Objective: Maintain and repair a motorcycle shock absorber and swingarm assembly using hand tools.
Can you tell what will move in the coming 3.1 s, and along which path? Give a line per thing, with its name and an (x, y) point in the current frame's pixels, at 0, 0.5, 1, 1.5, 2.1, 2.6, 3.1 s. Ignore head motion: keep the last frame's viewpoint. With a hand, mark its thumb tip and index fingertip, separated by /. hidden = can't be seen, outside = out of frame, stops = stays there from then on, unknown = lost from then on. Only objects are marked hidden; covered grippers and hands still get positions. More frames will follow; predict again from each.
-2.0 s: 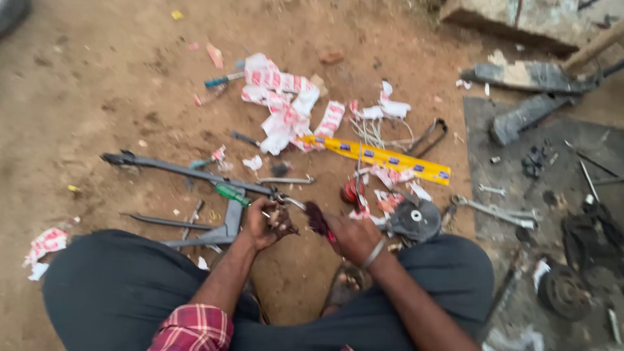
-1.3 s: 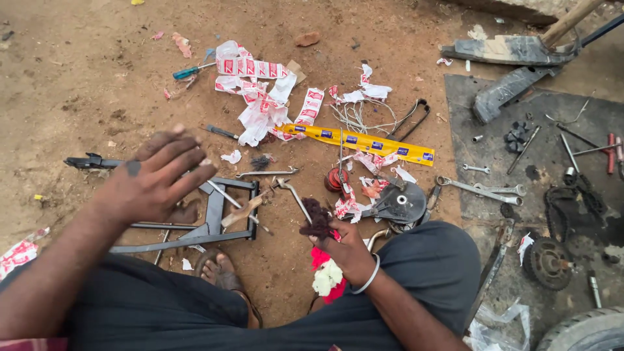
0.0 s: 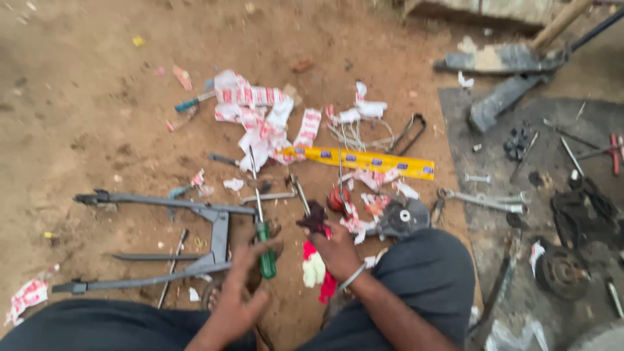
green-handled screwdriver: (260, 219) (239, 268) (226, 273) (232, 244) (229, 212) (231, 249) (242, 219)
rusty chain adjuster with threaded bolt: (268, 183) (239, 230) hidden hidden (249, 218) (237, 243) (250, 212)
silver offset ring spanner: (305, 205) (286, 243) (281, 253) (280, 247) (292, 226) (296, 243) (301, 227)
maroon, red and white rag: (316, 249) (311, 284) (308, 292) (302, 284) (307, 251) (319, 282) (314, 266)
left hand: (270, 285)/(269, 244) (271, 288)/(265, 271) (245, 291)/(242, 268) (258, 259)/(241, 227) (224, 183)/(235, 192) (224, 238)/(229, 210) (258, 217)/(249, 210)
right hand: (310, 233)/(304, 227) (291, 267)/(292, 265) (289, 277)/(286, 273) (288, 271)/(281, 269) (304, 250)/(296, 239) (304, 267)/(297, 264) (305, 254)/(300, 249)

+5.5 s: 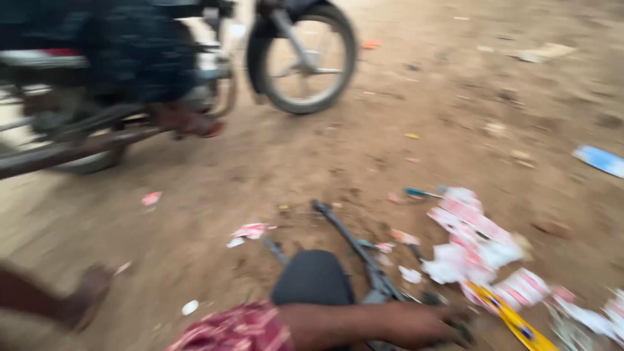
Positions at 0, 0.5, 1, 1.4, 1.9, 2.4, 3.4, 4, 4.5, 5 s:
green-handled screwdriver: hidden (414, 310) (465, 320) outside outside outside outside outside outside (488, 318)
left hand: (430, 340)/(461, 342) outside (495, 339)/(467, 319) (479, 329)/outside outside outside outside outside outside/(494, 347) (494, 334)/(496, 312)

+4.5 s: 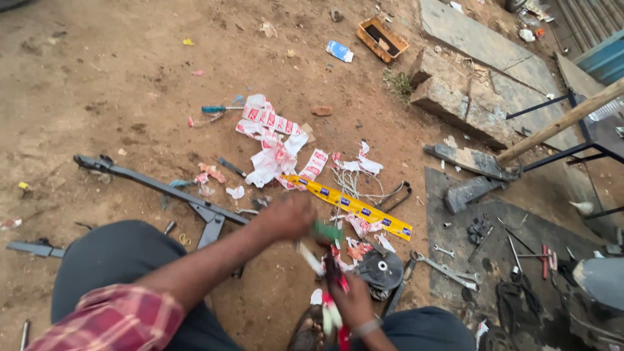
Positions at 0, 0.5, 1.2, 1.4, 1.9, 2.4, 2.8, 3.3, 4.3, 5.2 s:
green-handled screwdriver: (322, 230) (298, 198) (248, 237) (229, 252) (242, 251) (266, 216) (235, 222) (250, 238) (278, 270) (275, 270)
rusty chain adjuster with threaded bolt: hidden hidden hidden hidden (259, 249) (257, 232) (255, 220) (267, 252) (296, 324) (284, 286)
silver offset ring spanner: (314, 263) (286, 255) (284, 275) (283, 278) (290, 279) (301, 236) (285, 251) (273, 283) (290, 305) (321, 283)
maroon, red and white rag: (333, 297) (307, 303) (311, 304) (311, 311) (314, 315) (311, 264) (291, 280) (261, 304) (284, 265) (341, 242)
left hand: (310, 228)/(306, 213) (305, 208)/(302, 189) (269, 237)/(278, 224) (260, 241)/(275, 234) (253, 249)/(279, 214) (265, 196)/(262, 227) (247, 204)/(245, 223) (273, 257)/(264, 264) (296, 334)/(305, 308) (285, 265)/(278, 287)
right hand: (328, 283)/(328, 278) (302, 275)/(291, 281) (300, 301)/(289, 300) (297, 307)/(286, 305) (307, 311)/(294, 305) (308, 268)/(314, 253) (286, 280)/(290, 265) (275, 275)/(259, 279) (274, 272)/(270, 283) (333, 245)/(342, 238)

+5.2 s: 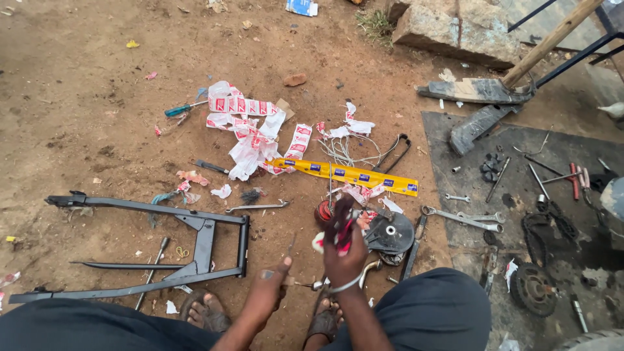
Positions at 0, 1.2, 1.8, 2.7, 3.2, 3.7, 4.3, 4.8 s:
green-handled screwdriver: (278, 268) (229, 247) (240, 208) hidden hidden (259, 288) (277, 293) (254, 207)
rusty chain adjuster with threaded bolt: (291, 282) (225, 249) (253, 230) (257, 284) (274, 281) (264, 282) (266, 249) (268, 225)
silver offset ring spanner: (324, 278) (260, 308) (284, 273) (315, 309) (325, 303) (323, 283) (340, 302) (318, 257)
maroon, red and white rag: (337, 229) (291, 342) (267, 321) (358, 242) (348, 341) (368, 247) (389, 316) (315, 286)
left hand: (287, 261)/(285, 284) (251, 250)/(235, 238) (247, 210)/(248, 230) (276, 283)/(255, 302) (286, 301)/(268, 284) (241, 247)/(262, 283) (294, 327)/(276, 291) (266, 210)/(273, 234)
right hand: (329, 233)/(338, 224) (276, 325)/(271, 328) (271, 299)/(275, 294) (345, 283)/(334, 281) (334, 324)/(330, 321) (344, 274)/(340, 267) (357, 325)/(358, 323) (312, 278)/(317, 269)

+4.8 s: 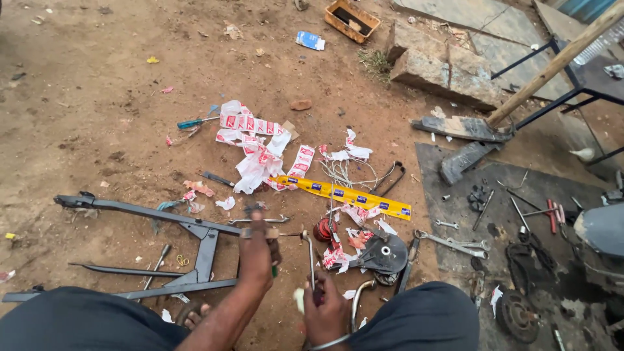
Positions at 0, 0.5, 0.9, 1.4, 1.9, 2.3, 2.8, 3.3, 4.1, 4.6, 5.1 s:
green-handled screwdriver: (256, 216) (240, 244) (254, 227) (241, 266) (240, 229) (230, 233) (239, 240) (256, 239) (251, 259) (255, 251) (250, 243)
rusty chain adjuster with threaded bolt: (268, 234) (250, 231) (261, 222) (262, 225) (263, 228) (249, 241) (268, 235) (269, 237) stops
silver offset ring spanner: (312, 268) (300, 251) (295, 265) (294, 289) (296, 264) (302, 258) (306, 261) (308, 251) (309, 269) (307, 277) (304, 273)
maroon, red and white rag: (308, 296) (310, 289) (305, 311) (296, 318) (294, 293) (304, 282) (311, 309) (303, 305) (314, 323) (311, 324) (308, 318)
left hand: (268, 220)/(272, 243) (222, 217)/(233, 230) (241, 259)/(255, 225) (246, 274)/(260, 252) (265, 234)/(264, 219) (241, 210)/(252, 232) (272, 240)/(267, 249) (282, 230)/(283, 244) (259, 248)/(266, 233) (268, 242)/(259, 239) (261, 243)/(252, 241)
right hand: (306, 289)/(311, 280) (301, 271)/(306, 262) (294, 276)/(296, 274) (285, 307)/(291, 298) (293, 280)/(296, 273) (298, 276)/(305, 263) (305, 278)/(303, 275) (305, 274)/(304, 270) (315, 272)/(301, 283) (298, 291)/(297, 288) (300, 295)/(298, 284)

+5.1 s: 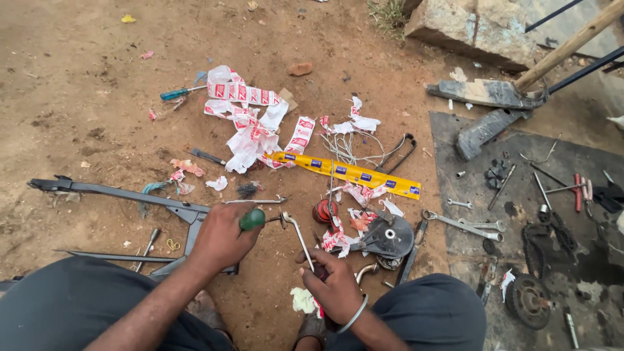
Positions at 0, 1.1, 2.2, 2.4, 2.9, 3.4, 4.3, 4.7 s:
green-handled screwdriver: (248, 222) hidden (266, 243) (248, 231) (226, 225) (219, 237) (213, 243) (235, 259)
rusty chain adjuster with threaded bolt: (270, 219) hidden (281, 258) (261, 255) (248, 232) (234, 238) (230, 255) (245, 278)
silver offset ring spanner: (306, 253) hidden (328, 229) (327, 257) (332, 219) (286, 243) stops
maroon, red and white rag: (309, 298) hidden (411, 177) (350, 262) (312, 271) (314, 242) (332, 229) (283, 273)
left hand: (259, 222)/(250, 220) (297, 316)/(294, 309) (290, 232)/(290, 255) (273, 231)/(274, 247) (247, 215)/(248, 235) (231, 234)/(227, 242) (223, 234)/(233, 247) (244, 244)/(250, 267)
right hand: (301, 275)/(299, 263) (364, 281)/(359, 276) (359, 226)/(355, 218) (335, 276)/(339, 262) (320, 234)/(322, 245) (318, 242)/(320, 217) (338, 224)/(334, 205) (270, 279)/(266, 265)

